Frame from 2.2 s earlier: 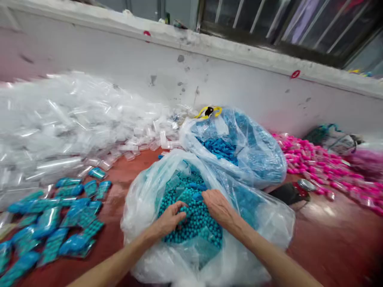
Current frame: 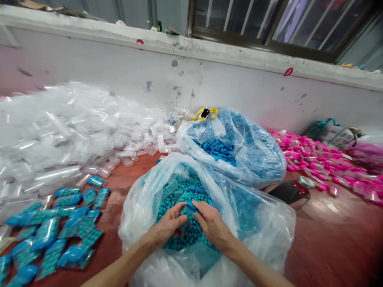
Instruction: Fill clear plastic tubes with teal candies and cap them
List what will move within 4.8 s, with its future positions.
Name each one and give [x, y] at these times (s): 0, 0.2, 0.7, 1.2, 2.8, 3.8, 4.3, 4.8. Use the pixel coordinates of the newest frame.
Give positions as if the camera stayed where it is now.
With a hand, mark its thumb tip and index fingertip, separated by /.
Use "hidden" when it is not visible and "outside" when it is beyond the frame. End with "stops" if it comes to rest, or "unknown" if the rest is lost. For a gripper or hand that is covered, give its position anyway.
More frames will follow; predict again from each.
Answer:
clear tube of teal candies: [185, 214] [185, 215] [186, 214] [187, 214] [187, 214] [139, 220] [111, 223] [111, 223]
blue tube cap: [191, 207] [189, 208] [188, 207] [190, 208] [188, 206] [138, 212] [109, 216] [109, 216]
clear tube of teal candies: hidden hidden hidden hidden hidden hidden [194, 227] [186, 226]
left hand: [190, 214]/[191, 205] [189, 212]/[192, 205] [194, 208]/[192, 203] [194, 215]/[192, 201] [193, 211]/[194, 199] unknown
right hand: [196, 214]/[188, 205] [196, 211]/[188, 206] [197, 211]/[189, 210] [195, 210]/[194, 211] [180, 236]/[188, 197] [210, 243]/[204, 239] [202, 228]/[198, 225] [210, 213]/[207, 213]

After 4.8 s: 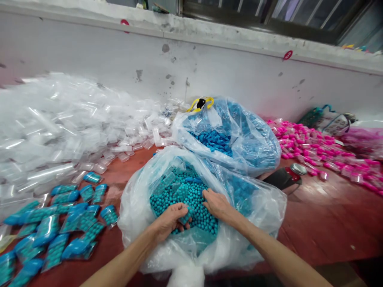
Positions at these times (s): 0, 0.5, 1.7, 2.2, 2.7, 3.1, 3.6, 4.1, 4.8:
blue tube cap: [205, 196] [204, 194] [187, 208] [185, 206] [192, 199] [191, 206] [189, 203] [194, 202] hidden
left hand: [190, 208]/[188, 213] [182, 202]/[183, 206] [186, 211]/[184, 208] stops
right hand: [206, 202]/[204, 202] [204, 195]/[202, 200] [192, 211]/[190, 214] [191, 209]/[185, 205] [195, 202]/[193, 202] [197, 206]/[197, 215] [194, 201]/[196, 212] [197, 200]/[196, 209] [200, 197]/[200, 200]

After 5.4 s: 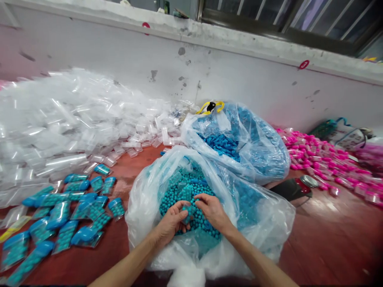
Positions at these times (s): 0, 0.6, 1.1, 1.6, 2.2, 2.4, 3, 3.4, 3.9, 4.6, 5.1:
blue tube cap: hidden [200, 199] [191, 203] [190, 206] [190, 207] [191, 210] [192, 205] [197, 209] [194, 208] [190, 207] [189, 207]
left hand: [191, 211]/[190, 206] [189, 212]/[189, 206] [190, 208]/[190, 206] [190, 209]/[189, 202] [193, 212]/[192, 200] [194, 213]/[193, 203] [195, 213]/[193, 198] [194, 215]/[194, 202] stops
right hand: [196, 202]/[192, 202] [200, 199]/[197, 195] [199, 208]/[194, 204] [197, 208]/[193, 214] [198, 210]/[195, 219] [197, 210]/[198, 222] [198, 207]/[194, 212] [199, 212]/[194, 208] [200, 213]/[193, 209] [197, 214]/[191, 212] [200, 210]/[195, 203]

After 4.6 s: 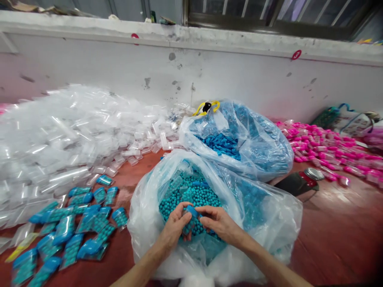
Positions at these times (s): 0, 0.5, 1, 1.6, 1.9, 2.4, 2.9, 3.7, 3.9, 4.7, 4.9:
clear tube of teal candies: [189, 219] [187, 220] [189, 215] [191, 220] [125, 205] [124, 222] stops
blue tube cap: [191, 211] [190, 212] [190, 205] [191, 211] [130, 198] hidden hidden hidden hidden hidden hidden
clear tube of teal candies: hidden hidden hidden hidden hidden [183, 204] [184, 201] [194, 209] [194, 211] [192, 216] [193, 217]
blue tube cap: hidden hidden hidden hidden hidden hidden [207, 209] [199, 201] [197, 204] [195, 209] [195, 209]
left hand: [193, 213]/[193, 208] [194, 211]/[193, 207] [195, 212]/[192, 199] [193, 214]/[195, 207] [134, 202]/[133, 189] [178, 208]/[176, 198] [190, 199]/[187, 196] [202, 208]/[200, 208] [202, 209]/[199, 210] [199, 209]/[196, 203] [200, 212]/[198, 206]
right hand: [199, 218]/[193, 217] [201, 214]/[196, 207] [187, 240]/[190, 198] [190, 233]/[192, 203] [214, 209]/[209, 211] [212, 217]/[205, 218] [206, 213]/[207, 211] [204, 203]/[196, 200] [205, 204]/[197, 203] [204, 212]/[200, 220] [207, 212]/[200, 201]

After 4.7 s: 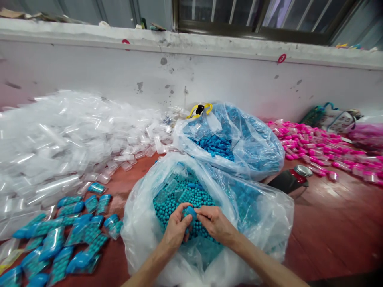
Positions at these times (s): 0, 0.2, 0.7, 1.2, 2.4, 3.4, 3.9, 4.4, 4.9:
clear tube of teal candies: [187, 219] [188, 220] [190, 218] [192, 224] [108, 216] [126, 197] stops
blue tube cap: [190, 212] [190, 212] [190, 209] [192, 216] [113, 209] [129, 190] stops
clear tube of teal candies: hidden hidden hidden hidden hidden [177, 197] [182, 203] [185, 208] [185, 212]
blue tube cap: hidden hidden hidden hidden hidden [196, 191] [189, 199] [189, 200] [188, 205]
left hand: [193, 212]/[191, 206] [195, 215]/[193, 209] [195, 215]/[193, 203] [196, 217]/[196, 212] [111, 208]/[107, 200] [183, 201]/[182, 195] [185, 202]/[185, 204] [191, 206]/[188, 196] [193, 208]/[190, 200]
right hand: [199, 215]/[195, 223] [201, 215]/[195, 204] [187, 245]/[191, 202] [187, 241]/[191, 210] [202, 198]/[197, 192] [195, 196]/[194, 194] [193, 200]/[186, 195] [196, 201]/[193, 210] [196, 209]/[192, 215]

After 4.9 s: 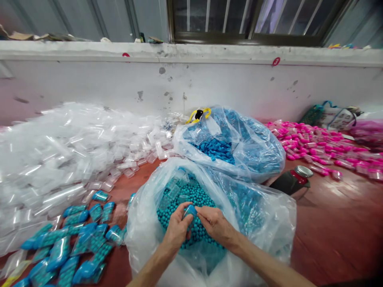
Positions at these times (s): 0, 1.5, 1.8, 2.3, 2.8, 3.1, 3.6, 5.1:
clear tube of teal candies: [188, 218] [186, 224] [109, 220] [121, 208] stops
blue tube cap: [191, 210] [188, 218] [114, 211] [123, 201] stops
clear tube of teal candies: hidden hidden hidden [184, 199] [182, 198] [182, 203] [184, 206] [185, 218]
left hand: [195, 213]/[193, 205] [189, 223]/[192, 214] [113, 219]/[109, 204] [148, 229]/[145, 216] [179, 213]/[182, 206] [177, 211]/[180, 202] [180, 211]/[182, 201] [190, 216]/[191, 213]
right hand: [198, 215]/[195, 221] [185, 246]/[186, 205] [198, 229]/[191, 215] [194, 251]/[187, 246] [189, 195]/[181, 195] [191, 202]/[184, 201] [194, 207]/[188, 203] [214, 194]/[209, 192]

